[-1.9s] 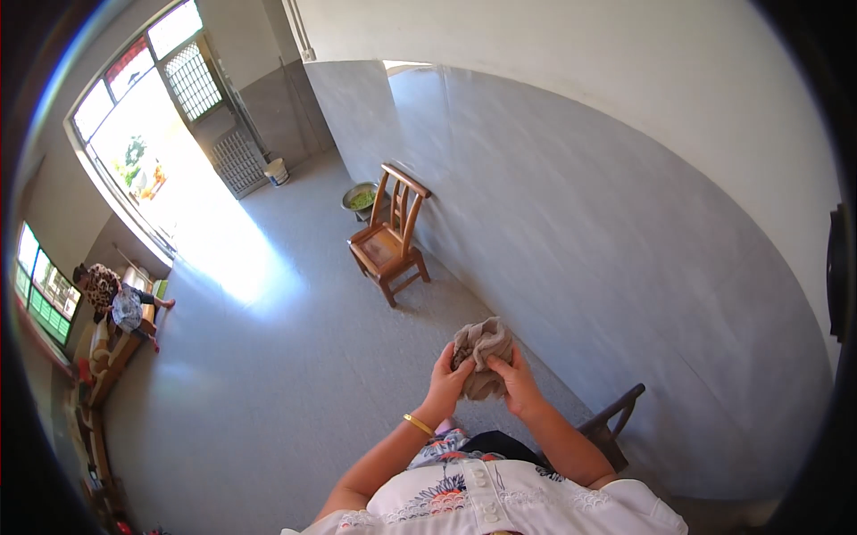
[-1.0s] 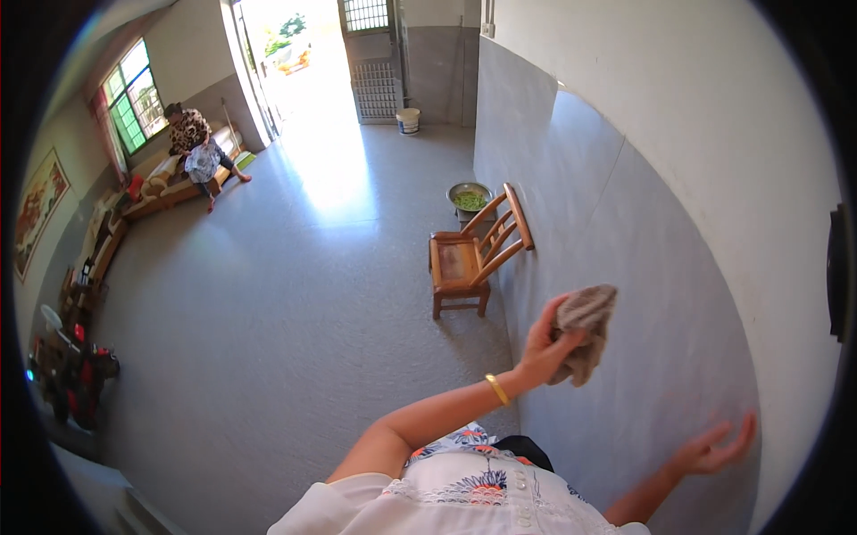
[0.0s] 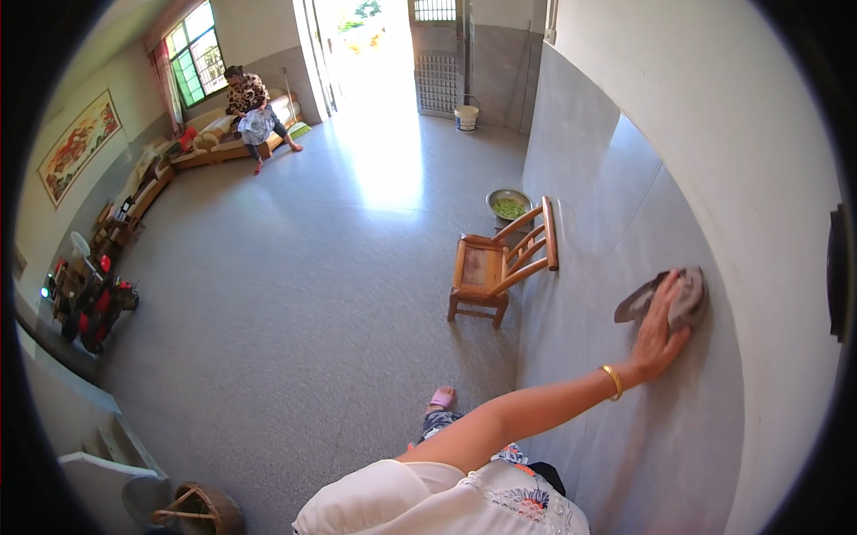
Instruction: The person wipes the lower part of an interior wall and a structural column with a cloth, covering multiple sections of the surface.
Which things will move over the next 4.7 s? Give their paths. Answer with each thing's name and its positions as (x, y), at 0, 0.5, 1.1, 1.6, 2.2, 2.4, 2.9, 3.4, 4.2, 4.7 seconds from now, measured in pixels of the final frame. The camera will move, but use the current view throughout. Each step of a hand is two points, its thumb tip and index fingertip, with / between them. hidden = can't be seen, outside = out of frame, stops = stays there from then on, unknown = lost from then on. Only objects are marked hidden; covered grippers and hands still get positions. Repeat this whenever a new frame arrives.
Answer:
gray-brown cleaning cloth: (669, 300) (671, 349) (675, 262) (639, 190) (606, 203) (608, 236) (645, 225) (588, 222) (622, 234) (702, 283)
left hand: (680, 325)/(677, 277) (675, 386)/(678, 339) (687, 291)/(682, 241) (653, 188)/(637, 170) (612, 192)/(604, 190) (620, 238)/(615, 234) (655, 245)/(650, 214) (596, 205)/(588, 207) (635, 221)/(627, 221) (710, 336)/(711, 301)
right hand: outside outside (671, 504)/(670, 491) (700, 414)/(697, 402) (701, 391)/(706, 400) (712, 397)/(707, 399) (707, 404)/(702, 403) (716, 419)/(716, 414) (703, 407)/(701, 392) outside

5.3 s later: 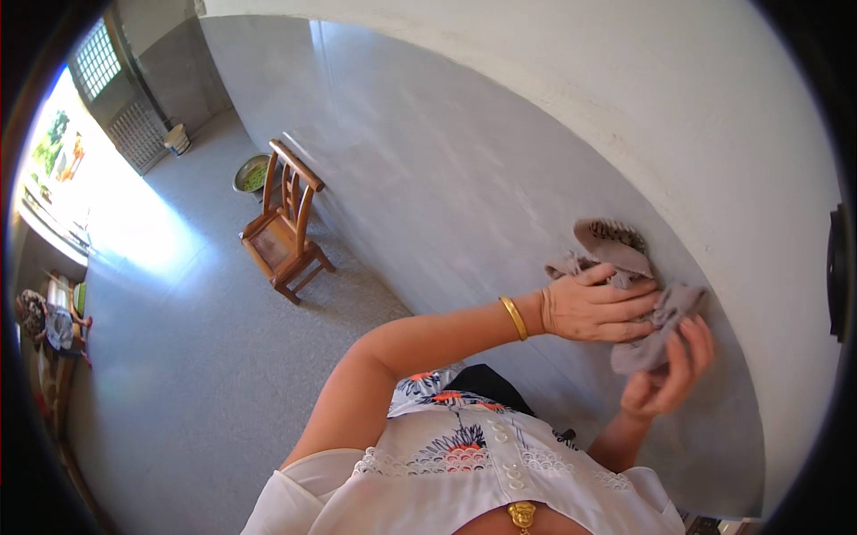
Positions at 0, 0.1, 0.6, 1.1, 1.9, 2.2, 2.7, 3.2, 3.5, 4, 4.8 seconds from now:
gray-brown cleaning cloth: (629, 290) (630, 306) (730, 429) (638, 263) (425, 233) (481, 310) (625, 369) (463, 239) (432, 274) (361, 254) (344, 61)
left hand: (626, 325)/(649, 320) (634, 356)/(657, 338) (666, 454)/(701, 393) (508, 329)/(521, 314) (366, 317)/(370, 301) (412, 311)/(421, 301) (465, 317)/(474, 309) (416, 313)/(424, 302) (373, 324)/(373, 307) (388, 271)/(344, 233) (370, 59)/(330, 45)
right hand: (647, 367)/(675, 331) (628, 383)/(671, 341) (718, 429)/(737, 441) (606, 265)/(612, 252) (408, 243)/(401, 237) (470, 322)/(462, 315) (613, 367)/(621, 377) (448, 253)/(443, 249) (419, 285)/(411, 282) (387, 268)/(381, 229) (407, 123)/(397, 104)

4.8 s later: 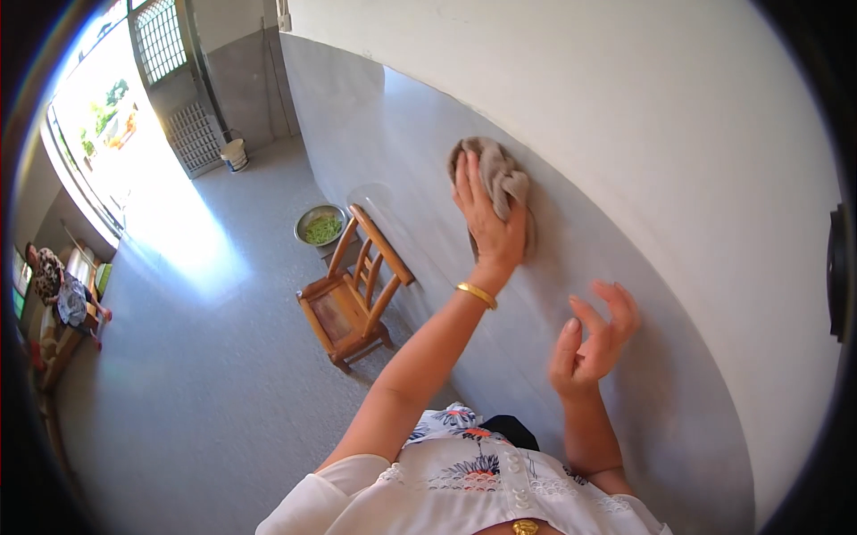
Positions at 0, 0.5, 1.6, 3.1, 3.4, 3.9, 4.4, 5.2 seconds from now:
gray-brown cleaning cloth: (494, 187) (397, 106) (410, 156) (375, 124) (475, 164) (466, 249) (394, 229) (431, 182)
left hand: (525, 194)/(478, 157) (416, 96)/(389, 87) (429, 168)/(407, 138) (393, 123)/(373, 114) (495, 209)/(479, 141) (461, 259)/(479, 255) (384, 204)/(384, 216) (444, 174)/(430, 164)
right hand: (575, 326)/(573, 305) (548, 250)/(539, 233) (552, 268)/(559, 257) (576, 293)/(577, 279) (586, 295)/(586, 278) (642, 328)/(647, 308) (634, 313)/(628, 299) (604, 327)/(587, 314)

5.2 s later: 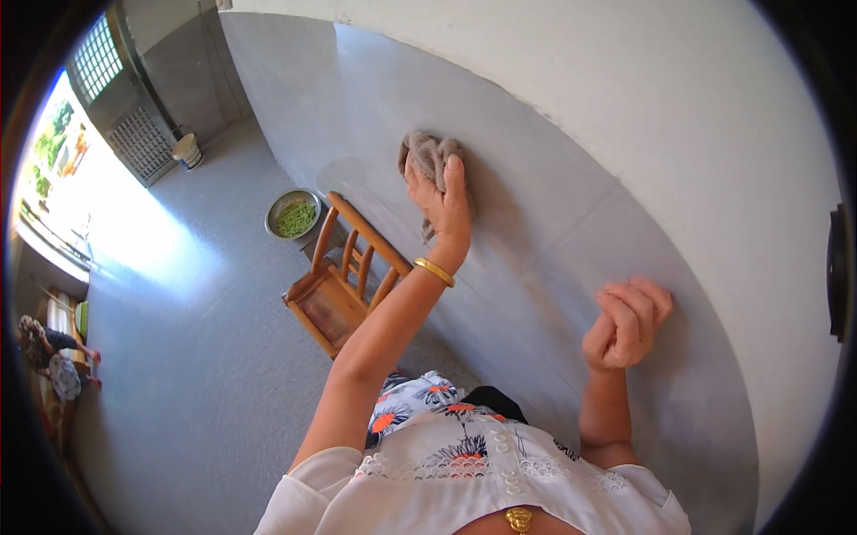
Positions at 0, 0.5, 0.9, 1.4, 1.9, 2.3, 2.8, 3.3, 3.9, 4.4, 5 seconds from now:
gray-brown cleaning cloth: (431, 167) (617, 269) (649, 394) (661, 453) (704, 443) (719, 464) (602, 435) (605, 414) (547, 352) (477, 288) (564, 323)
left hand: (447, 160)/(425, 147) (636, 299)/(628, 246) (637, 411)/(654, 409) (637, 450)/(667, 425) (583, 288)/(606, 269) (604, 310)/(627, 285) (601, 301)/(622, 274) (591, 290)/(609, 263) (578, 301)/(603, 282) (474, 294)/(456, 276) (577, 335)/(574, 313)
right hand: (617, 303)/(605, 295) (667, 388)/(662, 381) (655, 427)/(662, 421) (653, 452)/(671, 457) (689, 423)/(707, 431) (716, 448)/(729, 462) (615, 438)/(609, 434) (614, 415)/(612, 414) (571, 352)/(557, 341) (488, 293)/(478, 292) (618, 386)/(617, 374)

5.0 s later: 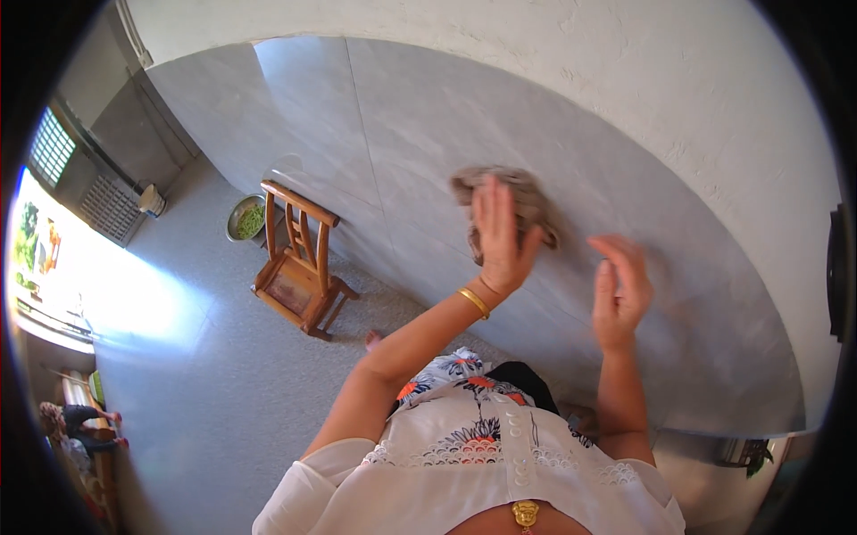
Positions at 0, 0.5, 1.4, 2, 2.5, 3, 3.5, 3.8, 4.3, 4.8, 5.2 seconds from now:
gray-brown cleaning cloth: (506, 209) (527, 175) (501, 162) (367, 79) (295, 36) (213, 2) outside (175, 52) (278, 184) (212, 69) outside
left hand: (533, 224)/(508, 186) (532, 194)/(564, 173) (510, 191)/(535, 167) (387, 68)/(339, 43) (307, 19)/(269, 12) outside unknown
right hand: (600, 260)/(592, 242) (690, 249)/(685, 227) (685, 253)/(681, 231) (661, 245)/(648, 228) (534, 130)/(501, 112) outside unknown

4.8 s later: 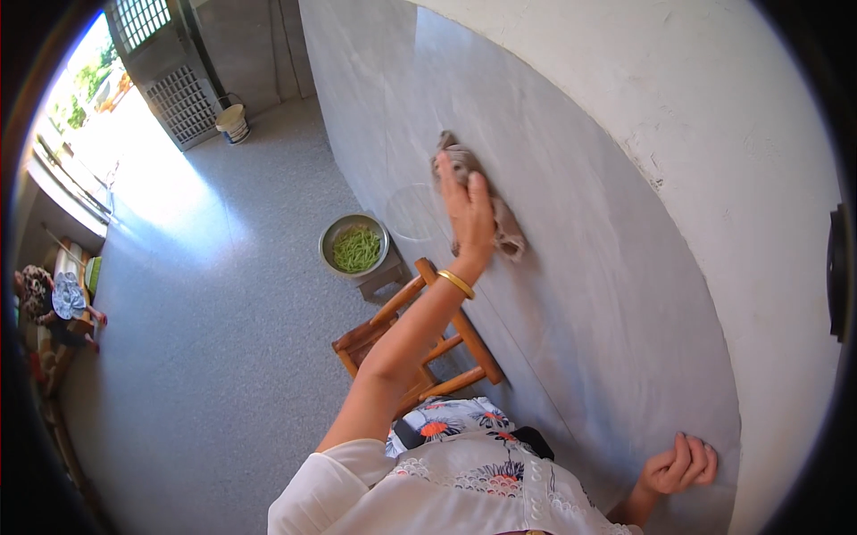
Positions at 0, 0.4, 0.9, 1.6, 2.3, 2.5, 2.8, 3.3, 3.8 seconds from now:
gray-brown cleaning cloth: (475, 191) (597, 303) (436, 172) (566, 363) (559, 434) (590, 464) (658, 486) (639, 369) (596, 297)
left hand: (472, 176)/(446, 155) (589, 331)/(620, 331) (434, 161)/(418, 148) (556, 343)/(543, 346) (556, 409)/(571, 384) (575, 446)/(606, 439) (604, 470)/(615, 459) (378, 451)/(395, 435) (368, 450)/(377, 433)
right hand: (689, 448)/(686, 435) (687, 451)/(684, 440) (682, 442)/(678, 430) (684, 411)/(684, 402) (542, 475)/(562, 436) (573, 470)/(595, 459) (650, 478)/(666, 476) (619, 369)/(633, 361) (583, 310)/(583, 292)

